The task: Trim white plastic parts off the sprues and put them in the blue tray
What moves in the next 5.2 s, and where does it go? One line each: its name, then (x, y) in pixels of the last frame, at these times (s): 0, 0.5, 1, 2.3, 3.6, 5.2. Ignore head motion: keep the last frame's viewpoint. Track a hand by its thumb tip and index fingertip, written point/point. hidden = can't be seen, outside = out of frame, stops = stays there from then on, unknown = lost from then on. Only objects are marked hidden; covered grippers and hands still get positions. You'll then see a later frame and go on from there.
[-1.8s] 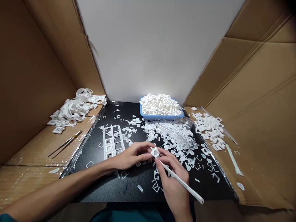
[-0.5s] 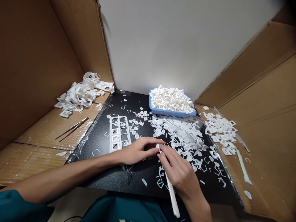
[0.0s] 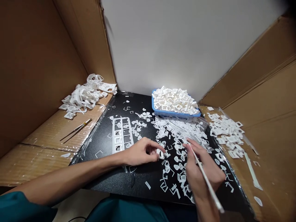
white-handled craft knife: (206, 179) (196, 178) (187, 174) (177, 180) (183, 170) hidden
small white square plastic part: (160, 154) (159, 144) (160, 144) (159, 143) (157, 140) hidden
left hand: (160, 159)/(167, 154) (161, 138)/(156, 147) (161, 138)/(156, 148) (163, 148)/(167, 145) (161, 146)/(163, 137) (130, 91)/(132, 93)
right hand: (184, 147)/(183, 145) (169, 156)/(167, 157) (167, 150)/(165, 148) (165, 149)/(162, 148) (166, 146)/(163, 143) unknown

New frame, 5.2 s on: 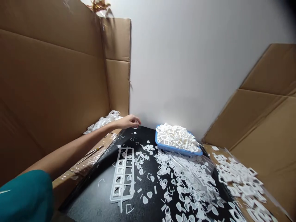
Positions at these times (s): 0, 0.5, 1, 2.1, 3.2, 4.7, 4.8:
white-handled craft knife: hidden hidden outside (189, 221) (173, 206) (160, 219) (163, 219)
white ladder-shaped plastic sprue: (123, 174) (122, 175) (129, 183) (141, 173) (136, 172) (132, 166) (132, 166)
small white square plastic part: (117, 191) (120, 188) (131, 193) (157, 185) (150, 166) (157, 177) (160, 176)
small white square plastic part: (118, 180) (121, 178) (128, 183) (148, 182) (151, 181) hidden hidden
small white square plastic part: (120, 171) (119, 171) (122, 176) hidden (139, 175) hidden hidden
left hand: (140, 125)/(141, 126) (118, 182)/(127, 164) (126, 189)/(138, 172) (158, 189)/(158, 179) (148, 161)/(154, 169) (154, 171)/(155, 186) (154, 172)/(156, 184)

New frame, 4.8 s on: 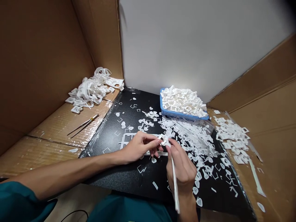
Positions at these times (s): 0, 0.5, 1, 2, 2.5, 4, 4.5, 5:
white-handled craft knife: (174, 179) (185, 162) (186, 158) (189, 151) (187, 150) (186, 145) (180, 147) (179, 156)
white ladder-shaped plastic sprue: (142, 144) (142, 144) (142, 144) (142, 144) (142, 144) (148, 145) stops
small white square plastic part: (164, 141) (158, 140) (159, 137) (157, 141) (159, 141) (144, 129) (147, 134) (149, 139)
left hand: (164, 141)/(164, 151) (161, 142)/(161, 149) (161, 141)/(161, 141) (163, 149)/(157, 142) (162, 141)/(167, 138) (142, 129)/(149, 133) (147, 133)/(145, 139) (148, 137)/(149, 147)
right hand: (167, 151)/(164, 146) (175, 145)/(173, 142) (178, 144)/(172, 144) (184, 144)/(185, 151) (185, 142)/(177, 145) (177, 141)/(171, 152) (169, 144)/(166, 149) (166, 148)/(164, 152)

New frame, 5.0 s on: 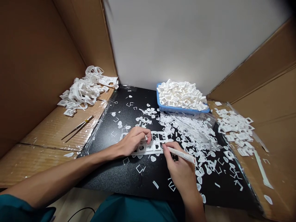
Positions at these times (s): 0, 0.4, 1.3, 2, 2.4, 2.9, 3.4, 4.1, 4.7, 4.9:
white-handled craft knife: (179, 153) (185, 158) (178, 158) (184, 156) (171, 162) (168, 171) (168, 168) (162, 171) (156, 170) (151, 168)
white ladder-shaped plastic sprue: (146, 143) (147, 144) (144, 144) (152, 143) (142, 141) (143, 141) (137, 139) (139, 142) (143, 143) (142, 141)
small white square plastic part: (147, 138) (151, 132) (187, 71) hidden hidden hidden hidden hidden hidden hidden
small white square plastic part: (157, 147) (157, 147) (157, 146) (164, 148) (159, 146) (159, 146) (160, 145) (157, 141) (150, 133) (148, 129)
left hand: (146, 136)/(147, 146) (151, 131)/(159, 133) (192, 69)/(189, 71) (162, 151)/(161, 142) (161, 149)/(158, 144) (159, 149)/(160, 142) (157, 149)/(160, 147) (157, 145)/(151, 146) (153, 130)/(153, 128) (152, 127)/(153, 128)
right hand: (164, 146)/(163, 150) (168, 147)/(167, 150) (167, 146)/(164, 150) (173, 146)/(168, 149) (167, 150)/(161, 153) (166, 153)/(160, 151) (168, 152)/(161, 149) (161, 152)/(156, 151) (161, 151)/(156, 154) (158, 151)/(154, 157)

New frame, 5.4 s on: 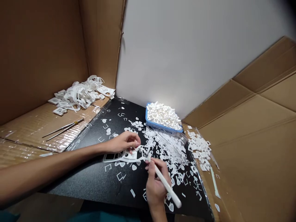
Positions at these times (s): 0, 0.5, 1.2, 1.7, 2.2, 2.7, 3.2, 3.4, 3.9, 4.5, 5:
white-handled craft knife: (164, 181) (155, 165) (140, 166) (162, 188) (140, 185) (144, 183) (149, 186) (151, 177) (165, 187) (185, 202) (158, 165)
white ladder-shaped plastic sprue: (126, 155) (125, 154) (125, 154) (128, 153) (129, 151) (129, 151) (129, 151) (129, 151) (129, 151) (129, 151) (132, 148)
small white square plastic part: (138, 147) (137, 146) (138, 147) (138, 143) (141, 146) (141, 150) (143, 146) (143, 141) (159, 100) hidden hidden
left hand: (142, 145)/(139, 146) (142, 144)/(138, 145) (143, 145)/(140, 146) (141, 139)/(139, 142) (141, 150)/(143, 145) (143, 156)/(145, 151) (143, 153)/(142, 140) (140, 145)/(141, 140) (163, 100)/(159, 98) (146, 138)/(140, 138) (140, 158)/(135, 151)
right hand: (152, 162)/(150, 160) (145, 152)/(145, 155) (142, 154)/(137, 160) (154, 162)/(153, 163) (138, 164)/(135, 162) (142, 161)/(142, 155) (150, 162)/(147, 155) (145, 169)/(142, 164) unknown

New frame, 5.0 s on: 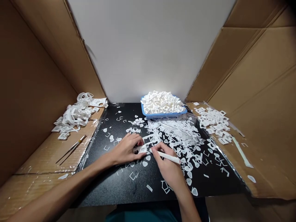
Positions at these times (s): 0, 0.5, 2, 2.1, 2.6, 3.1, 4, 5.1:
white-handled craft knife: (166, 156) (158, 166) (165, 162) (168, 162) (171, 169) (168, 171) (174, 165) (168, 165)
white ladder-shaped plastic sprue: (136, 147) (137, 148) (131, 152) (131, 153) (132, 149) stops
small white square plastic part: (143, 149) (143, 149) (134, 133) (137, 135) (145, 148) (144, 149) (146, 162) (145, 153)
left hand: (147, 154)/(141, 148) (145, 154)/(142, 149) (132, 131)/(141, 135) (137, 135)/(143, 135) (146, 154)/(147, 145) (145, 153)/(150, 143) (147, 170)/(152, 159) (144, 155)/(150, 150)
right hand: (152, 147)/(154, 155) (150, 153)/(146, 157) (152, 148)/(152, 153) (153, 149)/(154, 152) (153, 156)/(152, 157) (151, 159)/(149, 164) (165, 148)/(160, 145) (149, 160)/(147, 162)

